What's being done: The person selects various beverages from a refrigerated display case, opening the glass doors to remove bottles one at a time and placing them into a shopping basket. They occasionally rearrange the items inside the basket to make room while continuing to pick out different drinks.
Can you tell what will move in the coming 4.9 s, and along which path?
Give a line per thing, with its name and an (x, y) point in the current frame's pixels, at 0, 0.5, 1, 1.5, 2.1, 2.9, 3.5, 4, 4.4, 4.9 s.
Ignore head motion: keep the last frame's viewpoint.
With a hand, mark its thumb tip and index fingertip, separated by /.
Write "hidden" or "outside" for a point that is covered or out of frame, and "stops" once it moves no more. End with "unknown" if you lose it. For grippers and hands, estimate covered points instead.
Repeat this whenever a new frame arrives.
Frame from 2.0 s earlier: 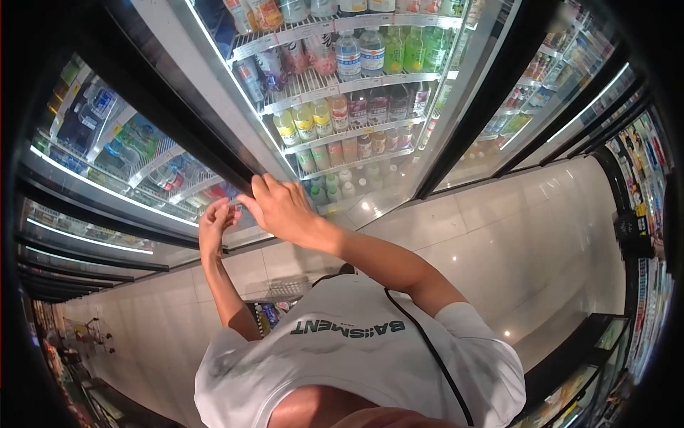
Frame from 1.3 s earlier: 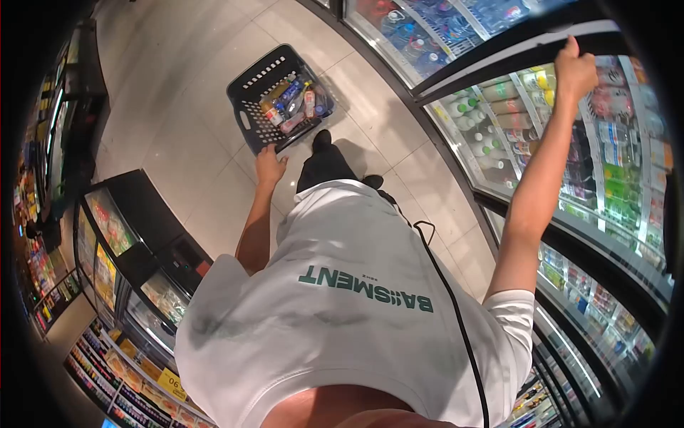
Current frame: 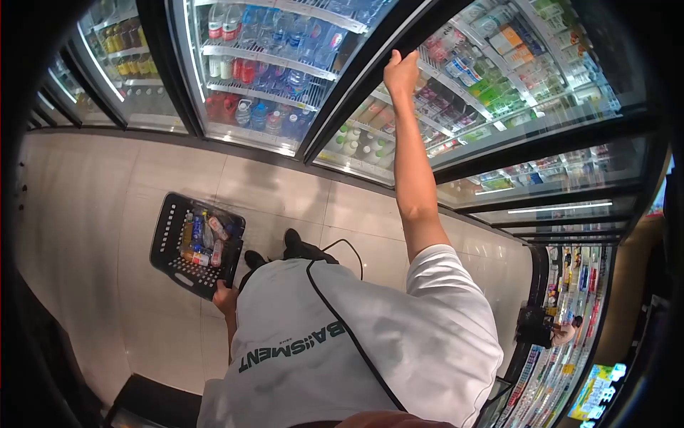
glass door of the tea and juice fridge: (481, 91) (431, 116) (417, 114) (493, 135) (493, 135) (493, 135) (493, 135) (493, 135) (460, 95) (467, 84)
orange tea bottle with black cap: (217, 227) (217, 227) (217, 227) (217, 227) (217, 228) (199, 240) (170, 222) (235, 262) (235, 234) (282, 106)
left hand: (230, 284)/(225, 282) (232, 288)/(227, 284) (191, 293)/(186, 292) (162, 266)/(155, 275) (165, 266)/(159, 270) (165, 266)/(158, 269) (146, 229)/(146, 223) (227, 247)/(216, 242) (231, 214)/(213, 211) (259, 71)/(264, 72)
right hand: (395, 51)/(411, 54) (372, 75)/(389, 69) (373, 74)/(391, 70) (247, 179)/(249, 172) (218, 236)/(219, 231) (195, 238)/(193, 238) (168, 233)/(169, 216) (268, 208)/(262, 182) (398, 44)/(410, 51) (395, 63)/(403, 58)

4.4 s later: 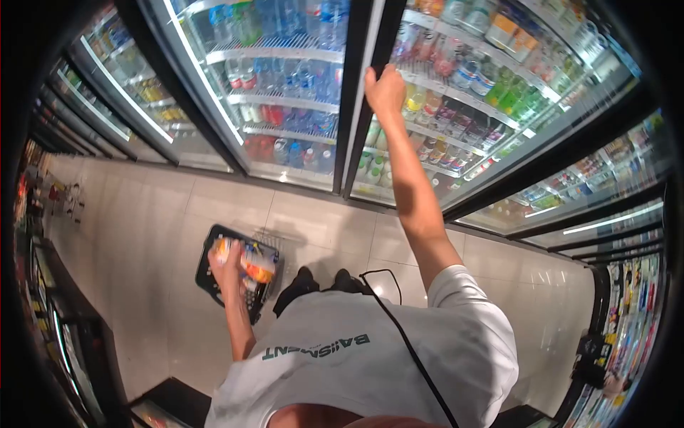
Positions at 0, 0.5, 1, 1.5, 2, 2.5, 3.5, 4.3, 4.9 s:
glass door of the tea and juice fridge: (470, 107) (462, 90) (537, 119) (560, 130) (550, 112) (525, 94) (457, 139) stops
orange tea bottle with black cap: (246, 260) (273, 152) (388, 54) outside outside outside stops
left hand: (236, 243)/(225, 240) (242, 127)/(247, 126) (391, 57)/(385, 31) outside outside (314, 133)/(312, 123) (248, 297)/(252, 302) (219, 296)/(211, 304) (220, 298)/(219, 300)
right hand: (368, 70)/(384, 73) (363, 91)/(372, 83) (385, 162)/(392, 160) (401, 194)/(410, 189) (398, 194)/(409, 181) (384, 164)/(391, 162) (405, 301)/(406, 301) (284, 241)/(286, 239) (264, 282)/(263, 280)

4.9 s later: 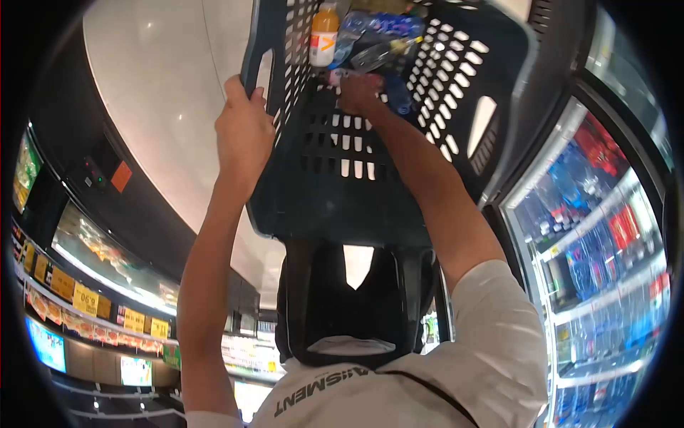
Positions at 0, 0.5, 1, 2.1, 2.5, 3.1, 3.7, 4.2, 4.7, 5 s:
black wheeled shopping basket: (379, 112) (340, 122) (367, 141) (382, 67) stops
glass door of the tea and juice fridge: (477, 396) (477, 396) (477, 396) (477, 396) (477, 396) (477, 396) (496, 390) (484, 402) (453, 421) outside
pink tea bottle with black cap: (355, 80) (359, 80) (379, 103) outside outside outside outside outside outside (501, 425)
left hand: (258, 93)/(248, 85) (261, 91)/(248, 89) (262, 93)/(245, 82) outside outside outside outside outside outside (493, 424)/(505, 426)
right hand: (343, 96)/(346, 85) (334, 87)/(336, 77) (372, 122)/(382, 91) outside outside outside outside outside outside outside

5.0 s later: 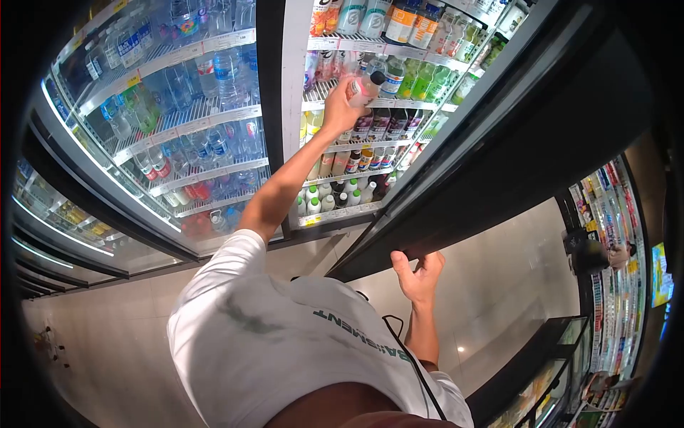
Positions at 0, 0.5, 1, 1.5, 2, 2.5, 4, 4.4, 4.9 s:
glass door of the tea and juice fridge: (508, 155) (522, 156) (505, 141) (429, 95) (387, 111) (395, 122) (370, 160) (368, 145) (368, 145)
pink tea bottle with black cap: (362, 91) (342, 70) (330, 65) (330, 71) (330, 71) (330, 71) hidden hidden hidden
left hand: (369, 112)/(355, 83) (348, 73)/(331, 64) (337, 79)/(317, 73) (283, 181)/(287, 176) (412, 298)/(412, 310) (506, 318)/(521, 332) (265, 379)/(270, 382) (262, 385)/(271, 385) (263, 384)/(276, 385)
right hand: (392, 251)/(402, 247) (394, 253)/(404, 251) (374, 239)/(383, 235) (337, 197)/(347, 186) (302, 135)/(310, 129) (302, 137)/(311, 131) (296, 132)/(301, 121) (271, 173)/(271, 166) unknown

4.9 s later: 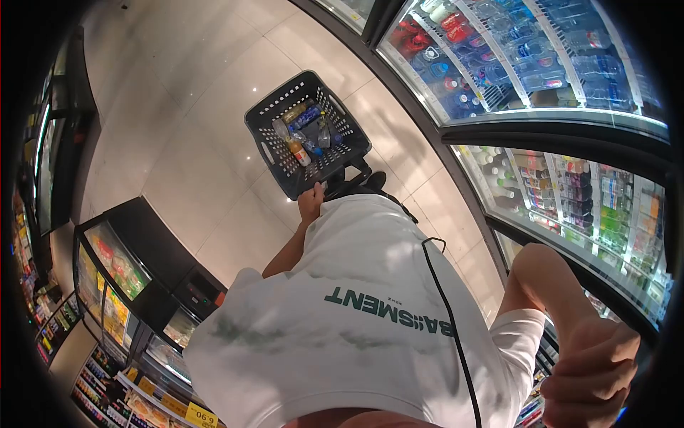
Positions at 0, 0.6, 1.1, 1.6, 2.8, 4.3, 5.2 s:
black wheeled shopping basket: (308, 134) (309, 136) (305, 133) (299, 131) (253, 64) (264, 77) (264, 77)
glass door of the water fridge: (524, 59) (524, 59) (524, 59) (524, 59) (524, 59) (524, 59) (542, 20)
frosted blue drink bottle: (333, 135) (333, 135) (333, 135) (333, 135) (333, 135) (235, 48) (180, 94)
left hand: (319, 183)/(321, 195) (320, 180)/(319, 190) (313, 184)/(313, 192) (308, 189)/(311, 194) (242, 100)/(239, 104) (229, 62)/(212, 45) (198, 95)/(180, 87)

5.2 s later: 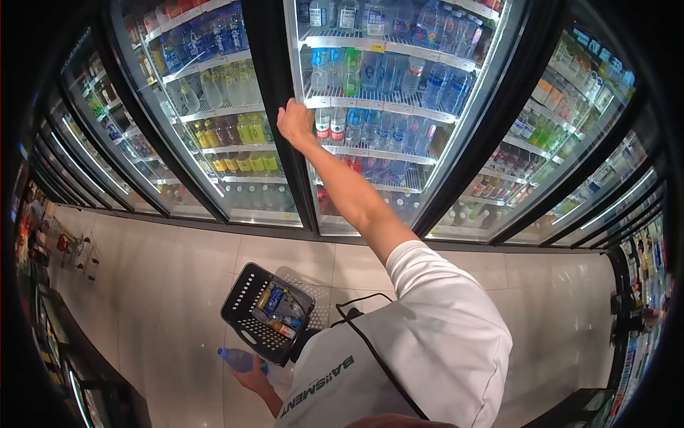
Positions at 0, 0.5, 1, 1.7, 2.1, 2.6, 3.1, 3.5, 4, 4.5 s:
black wheeled shopping basket: (268, 314) (268, 314) (268, 314) (268, 314) (268, 314) (268, 310) (267, 309) (279, 308) (294, 309) (295, 310)
glass door of the water fridge: (385, 107) (369, 104) (342, 82) (323, 72) (349, 83) (393, 85) (363, 158) (339, 159) (250, 226) (250, 226)
frosted blue drink bottle: (244, 362) (306, 193) (405, 14) (400, 15) hidden hidden hidden hidden hidden hidden
left hand: (255, 355)/(235, 356) (279, 134)/(261, 121) (415, 29)/(395, 9) (381, 74)/(384, 59) (257, 233)/(254, 234) (291, 332)/(289, 334) (275, 346)/(280, 350) (243, 339)/(240, 343) (236, 323)/(233, 328) (236, 328)/(234, 329)
right hand: (281, 110)/(291, 109) (299, 192)/(309, 182) (327, 229)/(330, 210) (296, 188)/(311, 183) (282, 147)/(294, 143) (282, 107)/(293, 106) (287, 98)/(307, 91) (297, 96)/(311, 95) (243, 253)/(248, 251) (273, 298)/(267, 294)

